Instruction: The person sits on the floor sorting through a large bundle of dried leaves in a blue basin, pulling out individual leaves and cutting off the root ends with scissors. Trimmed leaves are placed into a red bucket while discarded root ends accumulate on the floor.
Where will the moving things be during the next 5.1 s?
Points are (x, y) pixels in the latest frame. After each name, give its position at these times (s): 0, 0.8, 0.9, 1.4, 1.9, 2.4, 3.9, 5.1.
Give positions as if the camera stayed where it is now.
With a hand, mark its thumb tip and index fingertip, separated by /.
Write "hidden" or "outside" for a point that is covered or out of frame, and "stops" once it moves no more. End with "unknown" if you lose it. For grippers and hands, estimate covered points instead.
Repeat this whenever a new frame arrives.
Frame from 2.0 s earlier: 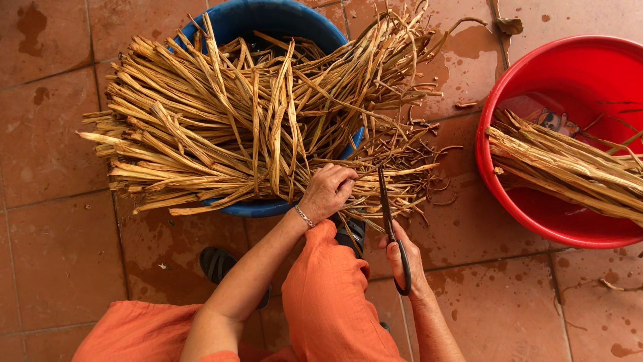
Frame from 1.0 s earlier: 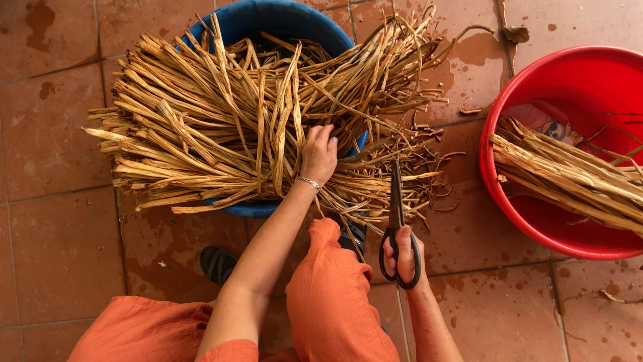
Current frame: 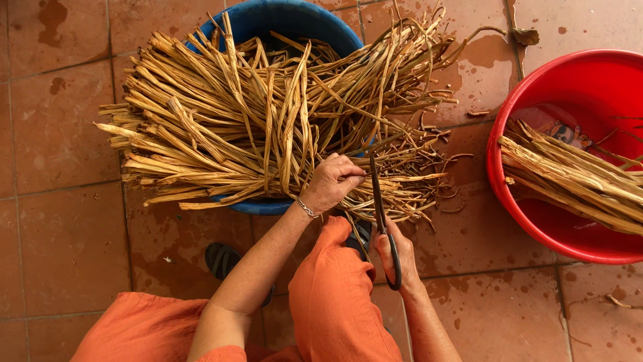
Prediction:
long pale dried leaf: hidden hidden (399, 94) (382, 135) (374, 196) (371, 196) hidden hidden
left hand: (363, 180)/(361, 174) (366, 177)/(363, 174) (367, 158)/(363, 153) (379, 149)/(380, 140) (351, 201)/(354, 201) (342, 193)/(344, 194) (353, 160)/(360, 146) (360, 171)/(357, 166)
right hand: (382, 233)/(381, 214) (406, 236)/(390, 227) (412, 239)/(395, 228) (417, 257)/(403, 224) (423, 247)/(402, 213) (435, 249)/(406, 214) (399, 210)/(391, 199) (386, 236)/(393, 218)

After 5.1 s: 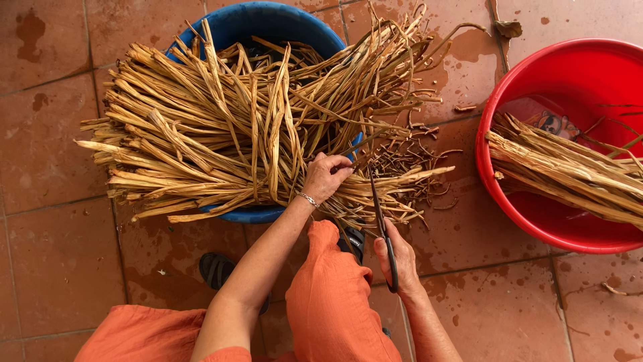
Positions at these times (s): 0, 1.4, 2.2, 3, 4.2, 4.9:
olive-brown dried leaf: hidden hidden (340, 142) (338, 156) (374, 163) hidden
left hand: (351, 172)/(348, 167) (358, 168)/(359, 167) (336, 141)/(334, 141) (329, 166)/(331, 166) (373, 182)/(380, 168) (344, 153)/(336, 142)
right hand: (379, 237)/(387, 218) (384, 239)/(386, 233) (389, 242)/(361, 225) (384, 224)/(358, 225) (393, 243)/(390, 225) (388, 245)/(386, 227)

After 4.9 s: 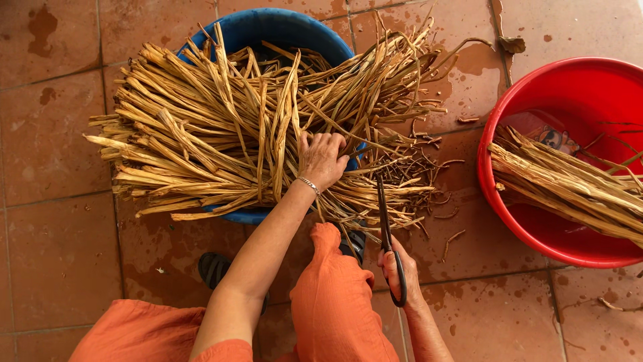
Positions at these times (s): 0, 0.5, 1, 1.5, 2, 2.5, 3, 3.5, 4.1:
long golden dried leaf: (334, 123) (334, 123) (334, 123) (334, 123) (334, 129) (342, 168) (360, 194) (362, 186) (373, 195)
left hand: (347, 158)/(340, 147) (345, 185)/(348, 180) (337, 207)/(340, 207) (359, 187)/(357, 183) (359, 152)/(352, 150) (348, 176)/(351, 176) (363, 201)/(360, 195) (359, 203)/(363, 179) (364, 218)/(371, 191)
right hand: (388, 251)/(386, 233) (394, 249)/(386, 227) (383, 229)/(370, 212) (416, 246)/(392, 239) (416, 253)/(397, 237) (392, 260)/(388, 225) (388, 242)/(390, 221) (415, 255)/(393, 221) (422, 241)/(397, 221)

